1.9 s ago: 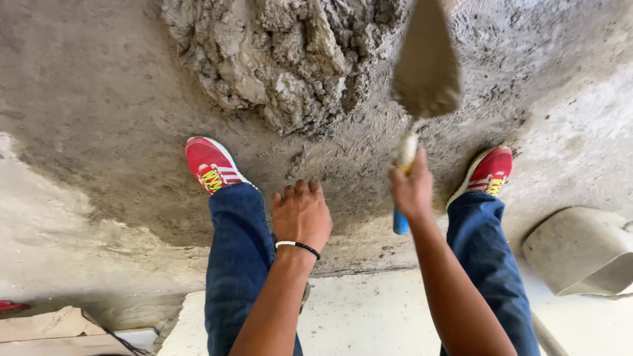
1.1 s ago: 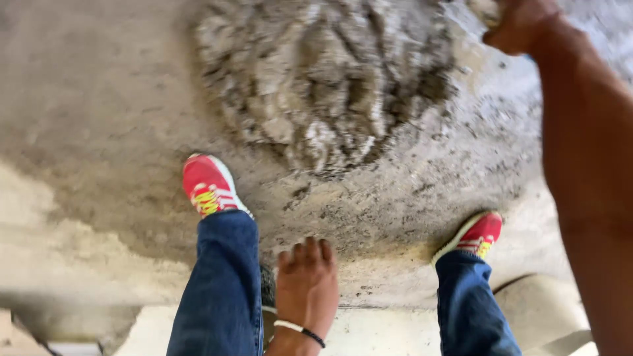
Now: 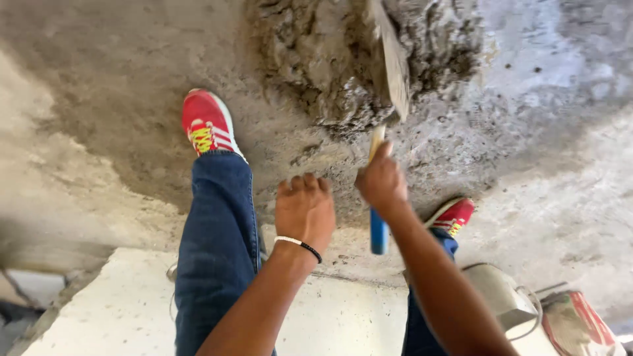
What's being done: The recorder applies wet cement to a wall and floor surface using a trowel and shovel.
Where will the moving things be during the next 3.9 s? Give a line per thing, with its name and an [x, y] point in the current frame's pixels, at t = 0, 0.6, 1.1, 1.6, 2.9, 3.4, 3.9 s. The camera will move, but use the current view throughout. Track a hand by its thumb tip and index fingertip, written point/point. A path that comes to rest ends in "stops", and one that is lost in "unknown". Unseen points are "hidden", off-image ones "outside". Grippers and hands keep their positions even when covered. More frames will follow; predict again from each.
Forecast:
trowel with blue and yellow handle: [379, 134] [395, 137] [384, 213] [342, 129] [329, 140] [364, 158] [328, 122]
left hand: [320, 196]/[317, 185] [312, 184]/[305, 178] [308, 184]/[302, 180] [305, 193]/[302, 185] [318, 174]/[318, 160] [318, 168]/[316, 156] [312, 160]/[309, 157]
right hand: [371, 169]/[396, 141] [380, 169]/[404, 150] [387, 224]/[399, 216] [340, 135]/[354, 133] [336, 151]/[325, 154] [368, 167]/[350, 178] [331, 136]/[331, 137]

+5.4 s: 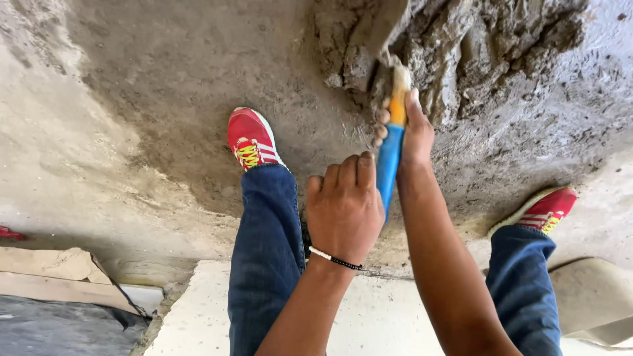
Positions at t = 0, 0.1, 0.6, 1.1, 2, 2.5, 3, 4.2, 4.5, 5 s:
trowel with blue and yellow handle: [401, 76] [410, 105] [437, 123] [421, 217] [433, 150] [413, 130] [367, 197] [328, 116] [396, 150] [381, 105]
left hand: [369, 177]/[365, 156] [374, 179]/[373, 155] [377, 185]/[385, 158] [373, 190]/[380, 166] [387, 181]/[393, 158] [384, 189]/[387, 169] [386, 185]/[390, 162] [314, 186]/[312, 180] [309, 187]/[305, 177] [337, 192]/[328, 175]
right hand: [413, 94]/[387, 104] [422, 123]/[401, 132] [441, 154]/[419, 150] [410, 250]/[407, 227] [414, 163]/[420, 158] [390, 153]/[417, 141] [351, 194]/[354, 196] [323, 163]/[343, 136] [376, 185]/[408, 157] [367, 135]/[391, 115]

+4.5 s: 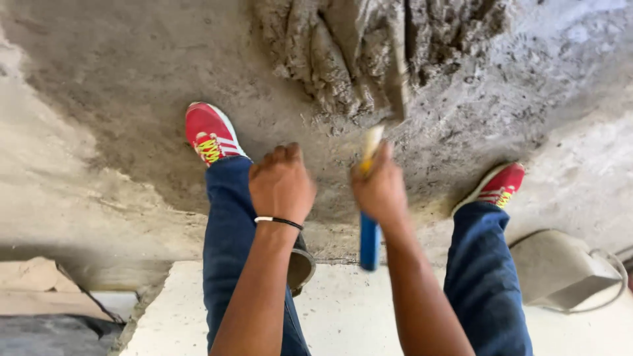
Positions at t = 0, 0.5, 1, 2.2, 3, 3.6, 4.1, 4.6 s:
trowel with blue and yellow handle: [375, 135] [361, 97] [453, 58] [433, 125] outside [418, 114] [401, 86] [437, 100]
left hand: [299, 166]/[295, 157] [324, 171]/[316, 157] [328, 171]/[322, 165] [338, 212]/[336, 201] [371, 188]/[366, 178] [347, 184]/[345, 173] [347, 181]/[347, 169] [140, 238]/[144, 225]
right hand: [359, 167]/[386, 142] [350, 124]/[371, 106] [443, 86]/[475, 66] [422, 159]/[439, 139] [460, 45]/[467, 21] [422, 156]/[435, 130] [394, 106]/[410, 89] [429, 132]/[455, 113]

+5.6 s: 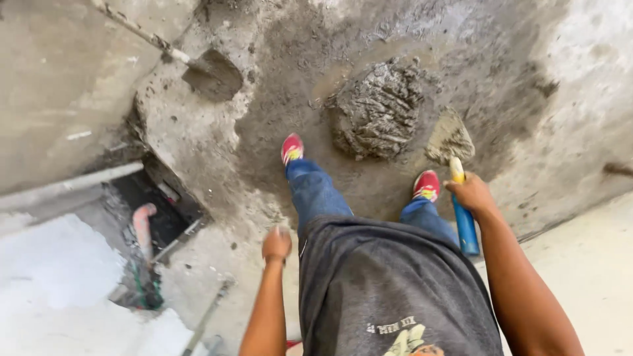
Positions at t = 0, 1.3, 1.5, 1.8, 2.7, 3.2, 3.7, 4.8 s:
trowel with blue and yellow handle: [455, 165] [344, 74] [344, 75] [327, 68] [427, 137] [439, 166] [438, 150] [434, 152]
long-handled shovel: [163, 46] [207, 33] [213, 31] [209, 53] [350, 94] [389, 128] [394, 140] [393, 154]
right hand: [445, 181]/[456, 182] [338, 84]/[341, 86] [340, 82]/[340, 87] [322, 83]/[328, 83] [416, 146]/[427, 149] [427, 171]/[439, 176] [427, 155]/[438, 159] [418, 158]/[427, 164]

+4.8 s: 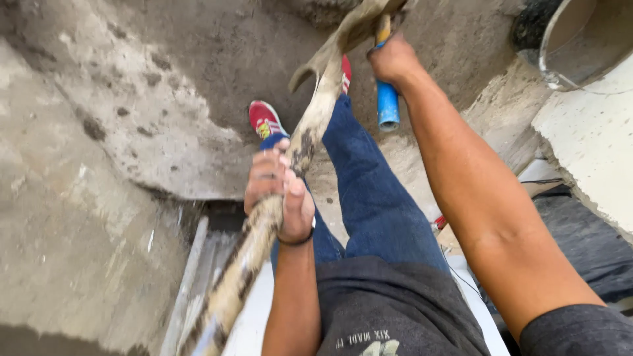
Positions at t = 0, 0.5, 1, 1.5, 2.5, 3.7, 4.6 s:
trowel with blue and yellow handle: [383, 28] [359, 54] [393, 40] [380, 27] [385, 26] hidden [388, 44]
long-handled shovel: [282, 183] [274, 152] [238, 128] [261, 123] [293, 133] [242, 138] [233, 157]
left hand: [295, 189]/[283, 195] [291, 140]/[276, 147] [236, 131]/[223, 139] [266, 128]/[250, 133] [315, 118]/[297, 127] [277, 103]/[262, 115] [237, 140]/[223, 150]
right hand: [367, 60]/[389, 49] [351, 92]/[371, 74] [390, 76]/[409, 50] [380, 58]/[396, 36] [374, 67]/[397, 43] unknown

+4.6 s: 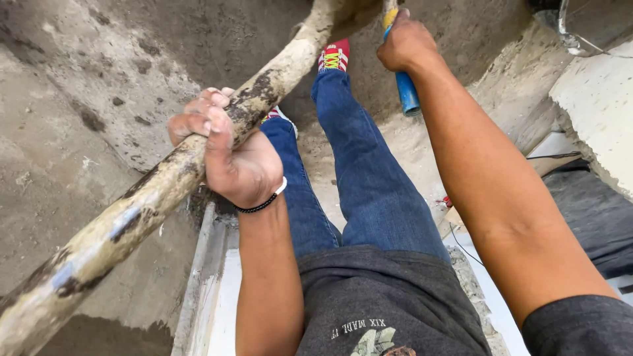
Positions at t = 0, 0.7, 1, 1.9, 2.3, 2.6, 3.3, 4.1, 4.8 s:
trowel with blue and yellow handle: [391, 12] [366, 30] [397, 11] outside [364, 40] [354, 77] [339, 0] outside outside
long-handled shovel: [213, 136] [181, 124] [95, 150] [100, 159] [89, 138] stops
left hand: [220, 119]/[207, 130] [200, 95]/[182, 109] [102, 133]/[89, 142] [104, 144]/[103, 144] [85, 144]/[98, 152] [278, 66]/[269, 57] [338, 93]/[331, 85] [329, 104]/[326, 108] [338, 60]/[329, 50]
right hand: [390, 47]/[413, 9] [368, 80]/[390, 39] [389, 52]/[401, 39] [416, 23]/[433, 14] [368, 59]/[370, 57] [347, 88]/[349, 90] [325, 22]/[330, 23] outside outside

